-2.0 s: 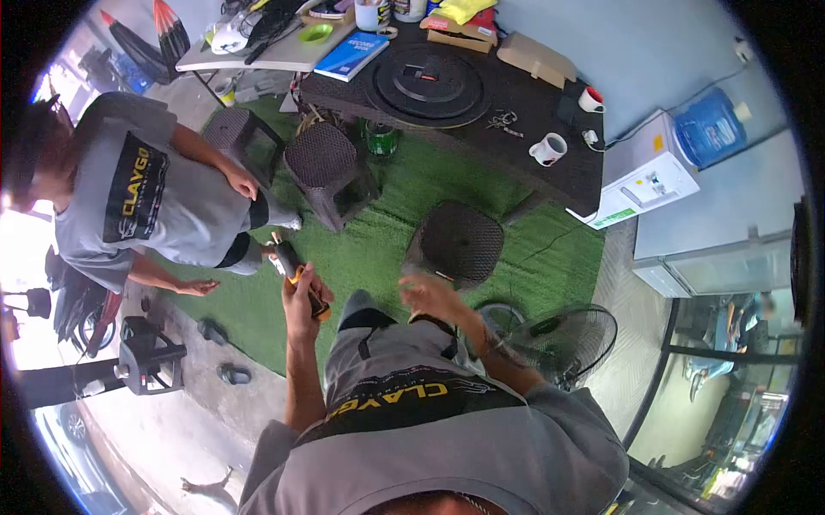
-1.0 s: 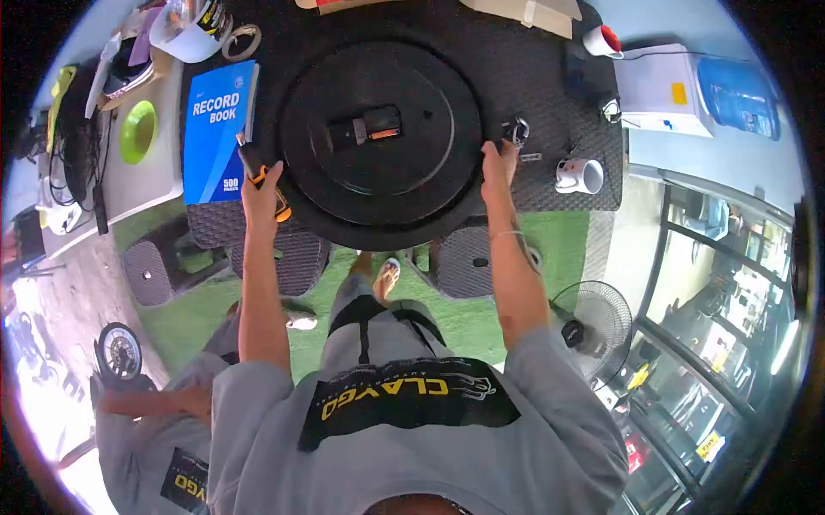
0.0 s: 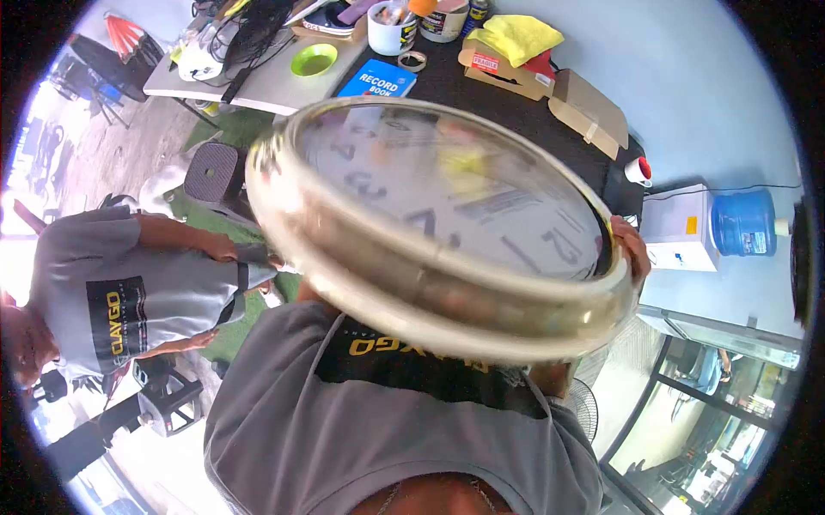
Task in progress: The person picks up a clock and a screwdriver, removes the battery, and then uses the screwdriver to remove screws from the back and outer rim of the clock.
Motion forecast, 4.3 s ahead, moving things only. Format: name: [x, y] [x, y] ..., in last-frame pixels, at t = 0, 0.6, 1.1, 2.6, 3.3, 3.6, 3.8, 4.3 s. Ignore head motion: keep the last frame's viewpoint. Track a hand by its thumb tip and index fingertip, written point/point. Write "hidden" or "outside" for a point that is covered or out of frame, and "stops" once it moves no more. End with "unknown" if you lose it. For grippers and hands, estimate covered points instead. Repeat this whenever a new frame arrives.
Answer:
round gold-rimmed wall clock with black back: [445, 212] [440, 200] [479, 107] [475, 109] [455, 129] [447, 124] [450, 118] [467, 111]
black and orange INGCO screwdriver: hidden hidden [338, 156] [386, 199] [302, 183] [304, 201] [309, 207] [334, 201]
left hand: [329, 128]/[354, 120] [317, 128]/[338, 123] [337, 128]/[354, 135] [357, 181]/[372, 183] [321, 177]/[317, 176] [327, 193]/[316, 187] [329, 198]/[319, 194] [346, 186]/[354, 188]
right hand: [616, 252]/[625, 243] [592, 212]/[595, 202] [599, 168]/[620, 149] [570, 74]/[572, 61] [540, 98]/[535, 79] [543, 104]/[537, 85] [551, 108]/[545, 90] [584, 131]/[579, 112]

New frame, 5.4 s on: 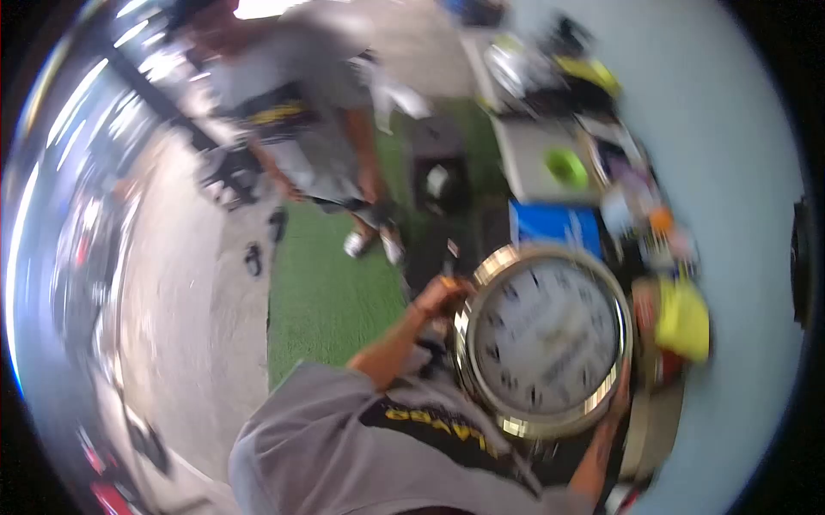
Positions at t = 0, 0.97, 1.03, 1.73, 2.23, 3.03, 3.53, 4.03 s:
round gold-rimmed wall clock with black back: [544, 339] [533, 338] stops
black and orange INGCO screwdriver: [449, 277] [463, 287] [464, 288] [474, 287] [449, 293] [442, 384] [415, 375] [401, 383]
left hand: [465, 287]/[470, 290] [476, 298]/[472, 289] [477, 299]/[472, 289] [489, 299]/[476, 289] [463, 297]/[463, 290] [442, 375]/[455, 371] [397, 359]/[411, 359] [381, 357]/[391, 363]
right hand: [631, 369]/[631, 353] [588, 386]/[602, 367] [588, 385]/[601, 366] [587, 384]/[599, 370] [603, 398]/[613, 391] [477, 404]/[481, 396] [415, 392]/[426, 382] [405, 405]/[414, 392]

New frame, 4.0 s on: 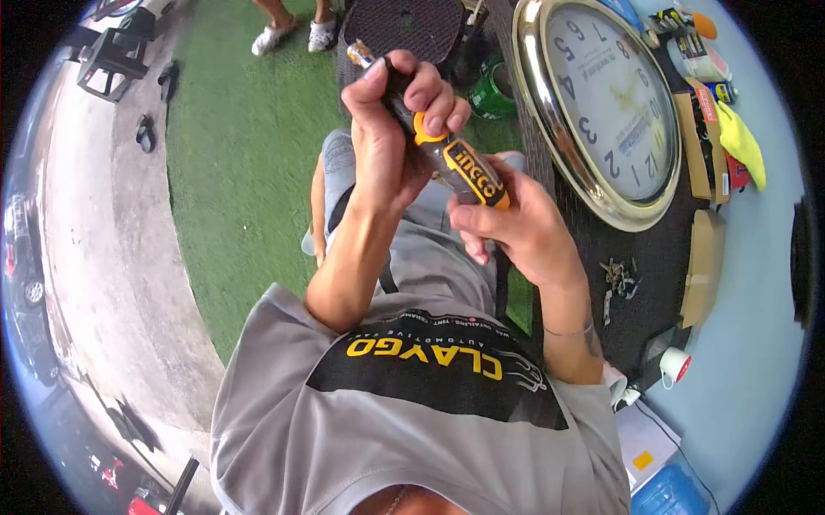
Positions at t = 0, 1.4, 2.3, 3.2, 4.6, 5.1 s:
black and orange INGCO screwdriver: [436, 135] [456, 141] [483, 140] [646, 213] [635, 204] [615, 270]
orange screwdriver end cap with bit holder: [500, 202] [503, 202] [529, 191] [635, 258] [632, 287] [650, 291]
left hand: [365, 61]/[400, 68] [403, 64]/[431, 75] [428, 65]/[455, 75] [662, 151]/[660, 167] [663, 149]/[658, 167] [618, 237]/[617, 231]
right hand: [459, 204]/[463, 170] [478, 209]/[478, 219] [514, 201]/[530, 180] [640, 263]/[635, 249] [630, 294]/[635, 281] [645, 299]/[655, 283]

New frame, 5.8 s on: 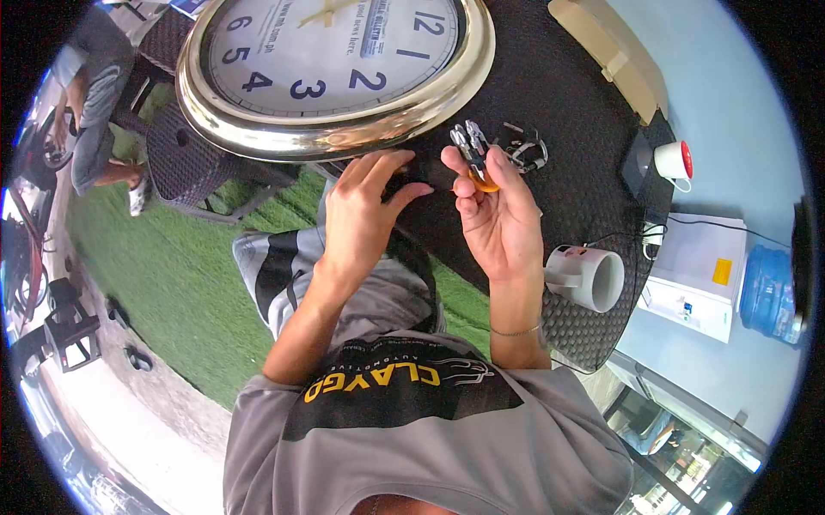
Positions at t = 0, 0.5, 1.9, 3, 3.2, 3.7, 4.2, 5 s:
black and orange INGCO screwdriver: hidden hidden [409, 189] [380, 191] [364, 190] [320, 191] [314, 202] [322, 194]
orange screwdriver end cap with bit holder: [476, 160] [450, 178] [441, 201] [417, 205] [467, 175] [413, 205] [401, 214] [424, 208]
small metal screwdriver bit: hidden [415, 166] [351, 196] [331, 189] [277, 192] [254, 201] [233, 210] hidden
left hand: [423, 187]/[406, 156] [425, 187]/[421, 162] [343, 206]/[347, 195] [353, 194]/[368, 170] [296, 190]/[326, 164] [245, 204]/[282, 178] [233, 213]/[270, 182] [238, 198]/[277, 170]
right hand: [504, 153]/[488, 151] [465, 171]/[458, 165] [417, 215]/[412, 171] [393, 213]/[389, 170] [414, 184]/[423, 165] [396, 222]/[394, 184] [383, 226]/[385, 190] [400, 207]/[400, 186]

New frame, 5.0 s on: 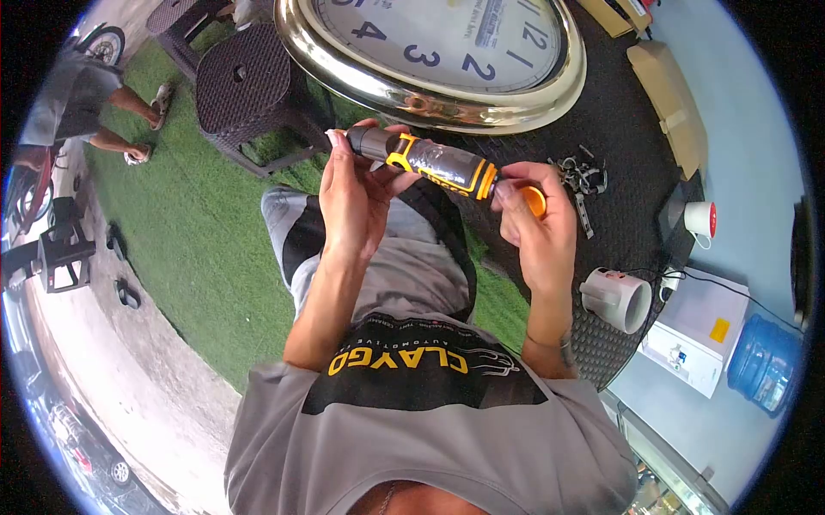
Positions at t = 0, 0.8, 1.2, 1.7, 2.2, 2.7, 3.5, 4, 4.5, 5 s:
round gold-rimmed wall clock with black back: [436, 32] [436, 32] [436, 32] [436, 32] [436, 32] [441, 15] outside [511, 78] [463, 66] [441, 88]
black and orange INGCO screwdriver: [419, 158] [426, 166] [454, 155] [502, 161] [603, 144] [598, 53] [631, 28] [633, 23] [606, 22] [604, 68]
orange screwdriver end cap with bit holder: [523, 198] [494, 198] [529, 195] [564, 194] [643, 107] hidden hidden hidden [607, 17] hidden
small metal screwdriver bit: hidden [335, 128] [352, 104] [405, 121] [542, 191] [598, 86] [617, 70] [613, 85] [609, 99] [605, 111]
left hand: [328, 136]/[375, 121] [339, 133]/[382, 125] [368, 117]/[407, 106] [454, 131]/[471, 116] [314, 41]/[317, 37] outside/[311, 8] unknown
right hand: [503, 191]/[504, 173] [473, 215]/[506, 171] [517, 199]/[527, 187] [568, 186]/[531, 182] [659, 122]/[629, 98] [582, 12]/[587, 23] outside [632, 22]/[616, 24] [594, 20]/[587, 17] [586, 21]/[592, 17]

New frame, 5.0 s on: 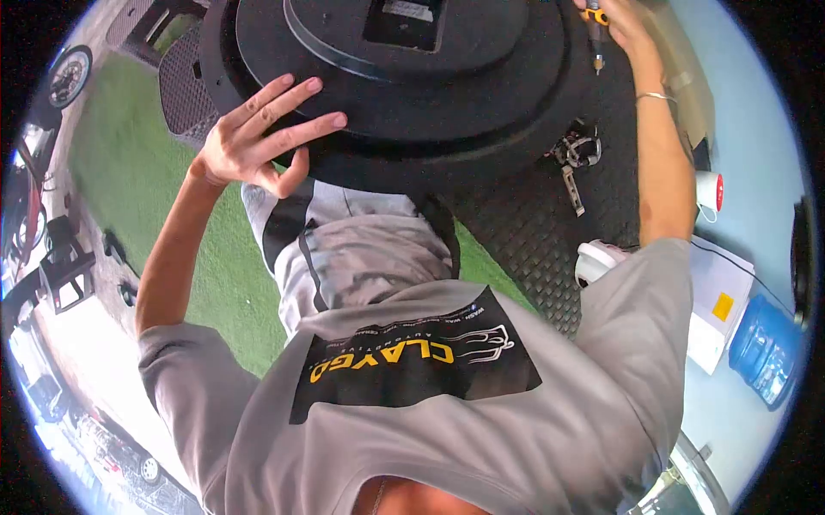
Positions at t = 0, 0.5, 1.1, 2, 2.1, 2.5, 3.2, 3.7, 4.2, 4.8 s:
round gold-rimmed wall clock with black back: [400, 58] [401, 76] [402, 76] [405, 80] [404, 80] [403, 77] [398, 74] [390, 49] [388, 38] [391, 25]
black and orange INGCO screwdriver: [596, 23] [647, 20] [553, 156] [524, 164] [530, 172] [547, 157] [542, 144] [523, 140] [524, 135] [537, 121]
orange screwdriver end cap with bit holder: hidden hidden [667, 145] [640, 150] [646, 166] [660, 131] [651, 115] [625, 118] [615, 109] [619, 93]
small metal screwdriver bit: [598, 72] [573, 42] [445, 172] [426, 178] [429, 177] [443, 169] [436, 168] [424, 169] [425, 168] [433, 172]
left hand: [286, 139]/[320, 118] [301, 134]/[298, 117] [425, 198]/[414, 195] [429, 191]/[429, 191] [429, 191]/[429, 191] [429, 189]/[429, 189] [425, 184]/[425, 189] [424, 176]/[426, 180] stops

